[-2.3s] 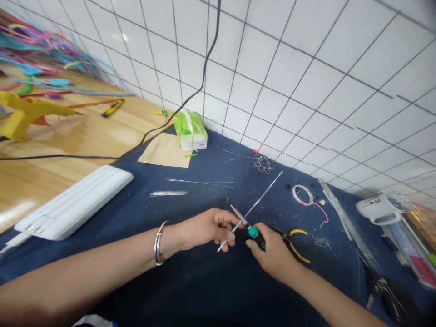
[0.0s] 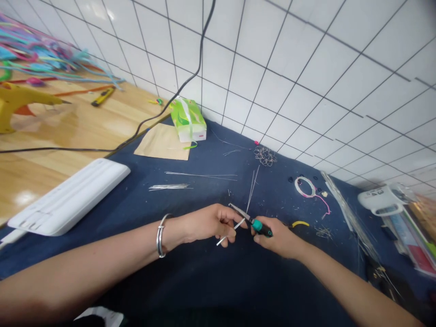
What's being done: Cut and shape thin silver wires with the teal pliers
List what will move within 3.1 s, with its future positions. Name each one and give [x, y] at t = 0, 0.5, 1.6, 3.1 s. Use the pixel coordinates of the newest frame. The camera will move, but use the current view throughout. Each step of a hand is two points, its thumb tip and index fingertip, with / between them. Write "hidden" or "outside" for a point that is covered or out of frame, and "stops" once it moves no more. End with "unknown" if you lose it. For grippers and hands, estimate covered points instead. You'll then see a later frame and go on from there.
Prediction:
teal-handled pliers: [255, 223] [255, 225] [245, 247] [275, 235]
bundle of thin silver wires: [245, 216] [247, 215] [238, 210] hidden
left hand: [238, 235]/[248, 228] [238, 235]/[248, 230] [238, 220]/[239, 217] [215, 201]/[217, 201]
right hand: [257, 239]/[254, 236] [254, 239]/[252, 237] [253, 261]/[253, 256] [272, 250]/[271, 230]

